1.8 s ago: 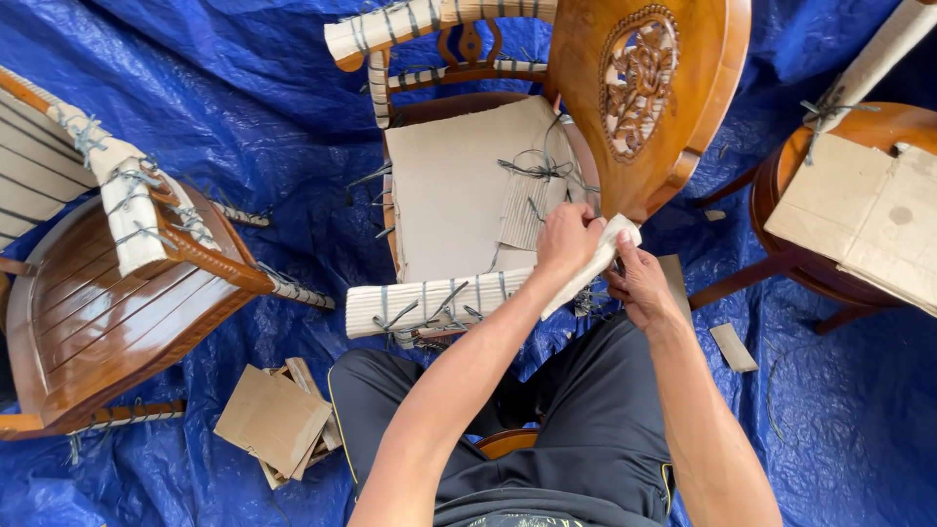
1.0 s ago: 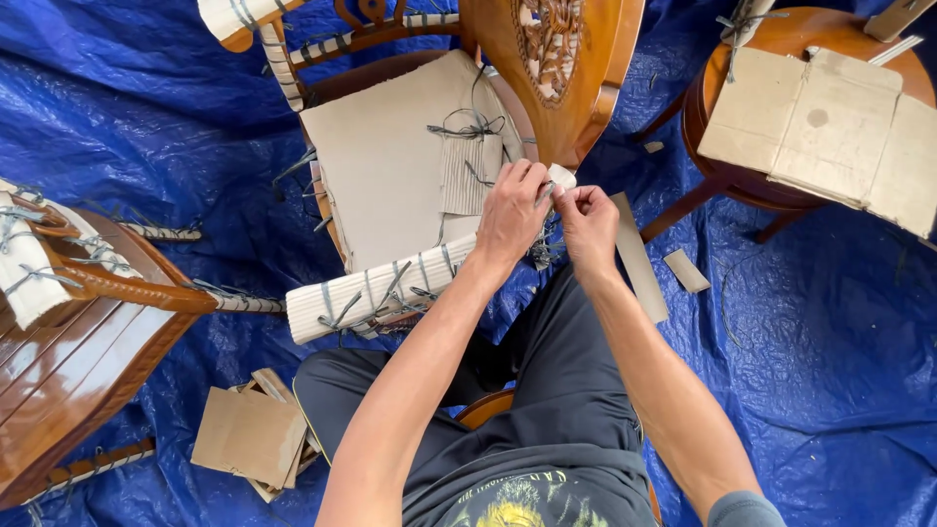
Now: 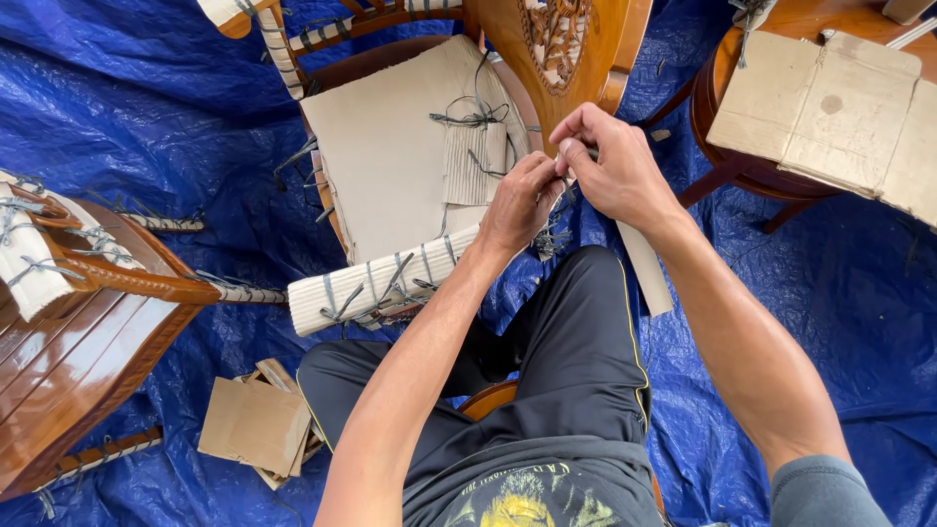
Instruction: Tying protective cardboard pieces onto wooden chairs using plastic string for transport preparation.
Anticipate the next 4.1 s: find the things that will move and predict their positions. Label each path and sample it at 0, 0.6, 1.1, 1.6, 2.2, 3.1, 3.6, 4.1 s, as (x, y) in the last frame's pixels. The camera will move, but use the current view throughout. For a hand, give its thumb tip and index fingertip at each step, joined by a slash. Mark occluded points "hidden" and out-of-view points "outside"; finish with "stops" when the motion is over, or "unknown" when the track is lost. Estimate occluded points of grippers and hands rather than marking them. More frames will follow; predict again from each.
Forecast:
folded corrugated cardboard strip: (562, 186) (550, 198) (545, 207) stops
gray plastic string: (565, 179) (559, 169) (555, 147) (558, 164) (571, 159) (567, 173) (569, 169) (561, 174)
left hand: (564, 183)/(565, 171) (550, 177)/(559, 165) (554, 167)/(544, 160) (556, 169)/(547, 163) (525, 155)/(521, 171) (565, 162)/(551, 174) (563, 164)/(557, 165) (547, 154)/(537, 164)
right hand: (566, 143)/(561, 142) (561, 172)/(566, 169) (567, 158)/(563, 158) (550, 173)/(551, 161) (566, 157)/(553, 169) (566, 180)/(581, 174) (569, 177)/(578, 171) (582, 191)/(590, 196)

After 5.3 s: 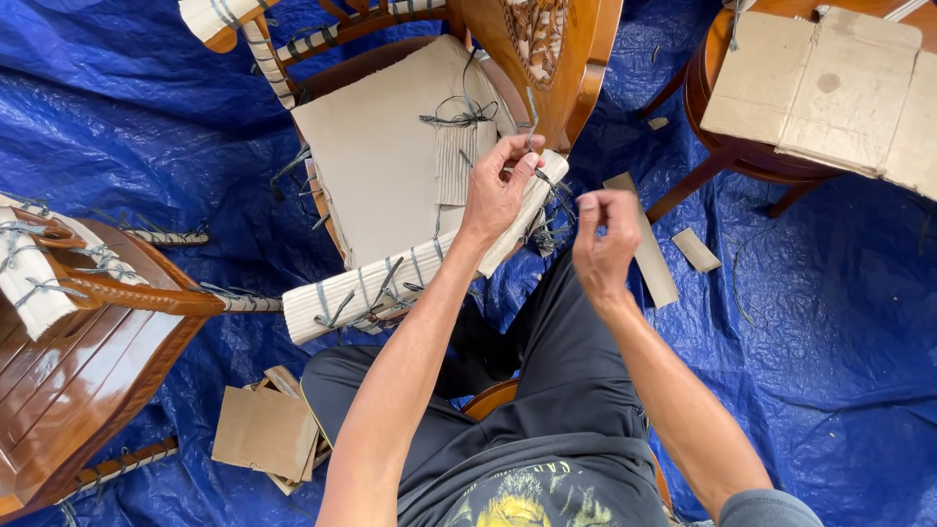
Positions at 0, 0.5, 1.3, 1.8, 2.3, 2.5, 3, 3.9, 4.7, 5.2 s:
folded corrugated cardboard strip: (527, 209) (530, 215) (531, 212) (533, 210) (536, 184) (534, 216) (539, 202) (533, 193) (533, 203) (538, 192)
gray plastic string: (546, 177) (556, 182) (557, 188) (563, 173) (556, 172) (571, 168) (579, 167) (566, 171) (554, 165) (557, 179)
left hand: (535, 154)/(537, 137) (544, 160)/(546, 165) (531, 152)/(530, 166) (538, 155)/(541, 155) (568, 180)/(569, 157) (554, 172)/(559, 157) (554, 182)/(548, 175) (546, 179)/(540, 178) (547, 190)/(540, 183) (542, 188)/(529, 188)
right hand: (591, 193)/(595, 197) (594, 180)/(571, 182) (561, 203)/(559, 188) (574, 174)/(566, 178) (554, 178)/(558, 171) (563, 169)/(557, 169) (570, 161)/(576, 166) (562, 174)/(559, 185) (557, 164)/(555, 172) (582, 157)/(585, 169)

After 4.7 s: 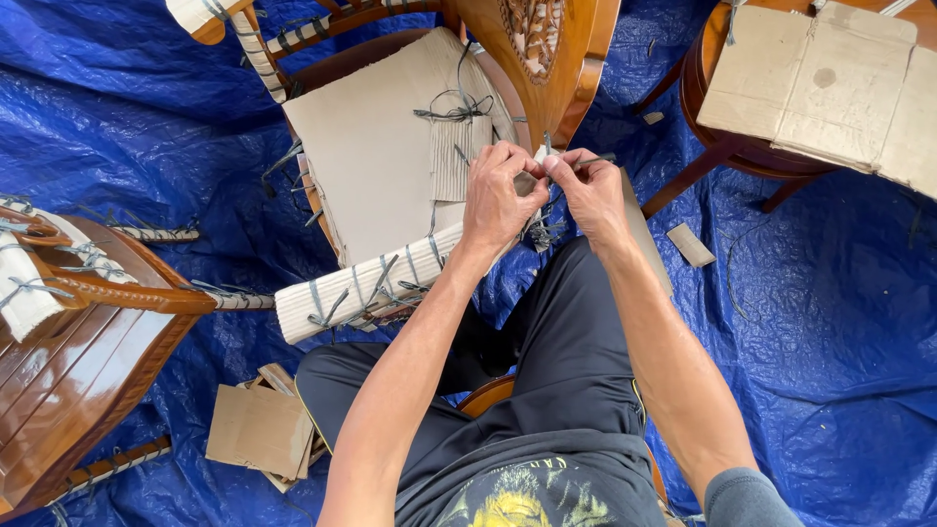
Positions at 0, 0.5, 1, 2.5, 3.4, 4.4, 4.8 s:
folded corrugated cardboard strip: (529, 198) (533, 186) (488, 218) (492, 209) (519, 190) (505, 200) (514, 194)
gray plastic string: hidden hidden (484, 135) (503, 197) (526, 236) (515, 178) (540, 198)
left hand: (543, 185)/(536, 177) (537, 183)/(524, 183) (471, 119)/(472, 112) (497, 176)/(495, 167) (519, 220)/(508, 159) (497, 157)/(498, 148) (514, 161)/(491, 139)
right hand: (553, 157)/(551, 166) (578, 150)/(581, 162) (490, 200)/(487, 190) (515, 231)/(497, 216) (550, 247)/(537, 245) (530, 186)/(525, 192) (561, 205)/(555, 202)

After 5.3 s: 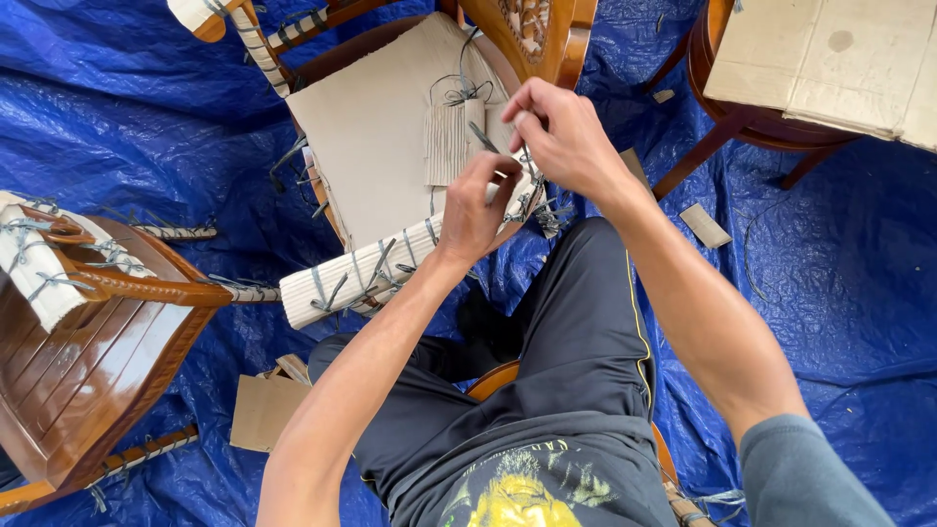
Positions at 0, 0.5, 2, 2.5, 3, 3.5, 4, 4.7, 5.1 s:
folded corrugated cardboard strip: (512, 195) (522, 192) (541, 162) (527, 184) stops
gray plastic string: (505, 155) (491, 136) (562, 167) (569, 165) (559, 162) (545, 158) (541, 163) (543, 170) (533, 169)
left hand: (517, 175)/(511, 164) (516, 173)/(514, 158) (550, 179)/(560, 158) (561, 149)/(561, 137) (557, 154)/(559, 146) (561, 169)/(556, 161) (536, 146)/(531, 155) (536, 154)/(529, 160) (501, 136)/(495, 141)
right hand: (524, 113)/(513, 113) (506, 70)/(505, 61) (570, 177)/(570, 182) (561, 161)/(564, 164) (568, 156)/(571, 154) (550, 160)/(541, 160) (540, 173)/(536, 179) (543, 168)/(553, 166) (547, 200)/(553, 208)

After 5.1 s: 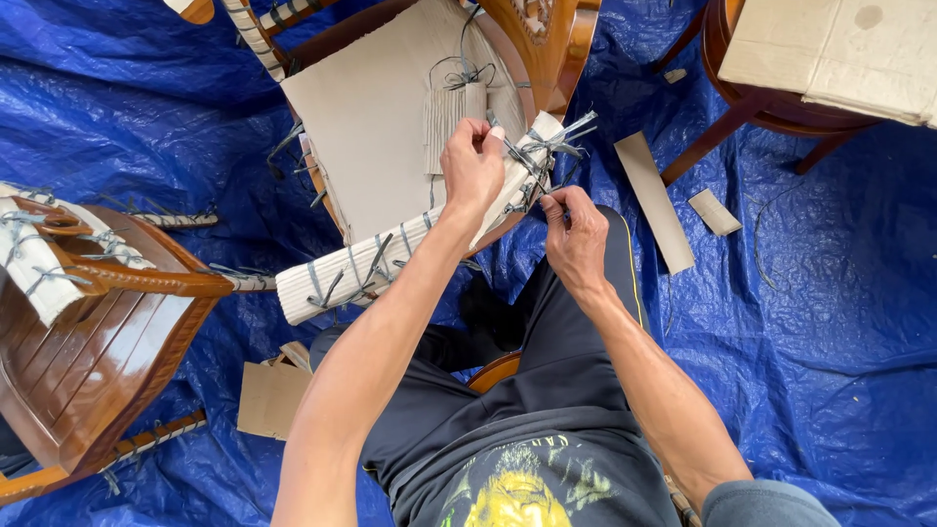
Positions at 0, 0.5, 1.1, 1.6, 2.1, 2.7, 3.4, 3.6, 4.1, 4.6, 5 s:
left hand: (496, 131)/(491, 136) (546, 180)/(546, 169) (520, 165)/(520, 154) (521, 178)/(510, 174) (538, 167)/(540, 155) (526, 170)/(526, 162) (530, 169)/(527, 163) (532, 170)/(526, 164) (530, 167)/(526, 163) (527, 179)/(513, 168) (532, 180)/(522, 178)
right hand: (544, 197)/(550, 204) (554, 168)/(558, 168) (541, 172)/(540, 170) (543, 159)/(539, 158) (539, 165)/(535, 159) (543, 156)/(551, 157) (542, 171)/(540, 161) (537, 169)/(541, 167) (537, 172)/(539, 164) (540, 170)/(535, 176) (539, 171)/(534, 171)

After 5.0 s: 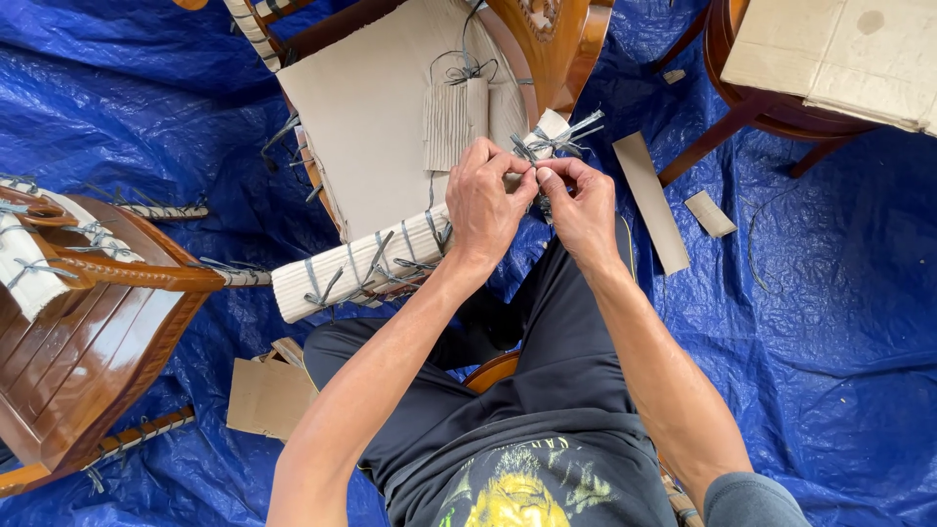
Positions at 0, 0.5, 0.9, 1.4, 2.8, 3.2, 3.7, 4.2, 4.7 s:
bunch of gray plastic strings: (464, 69) (464, 69) (464, 69) (464, 69) (316, 85) (347, 177) (290, 171) (275, 175) (323, 193)
gray plastic string: hidden hidden hidden hidden hidden hidden (411, 164) (588, 176) (564, 191)
left hand: (534, 176)/(524, 174) (531, 176)/(520, 173) (526, 190)/(515, 180) (453, 131)/(455, 120) (313, 91)/(313, 73) (361, 178)/(360, 161) (323, 174)/(317, 167) (287, 172)/(279, 168) (462, 217)/(443, 147)
right hand: (541, 167)/(536, 166) (529, 155)/(527, 160) (550, 141)/(560, 143) (556, 238)/(559, 241) (582, 223)/(576, 230) (398, 179)/(388, 173) (483, 174)/(465, 163) (660, 168)/(651, 138) (622, 207)/(605, 180)

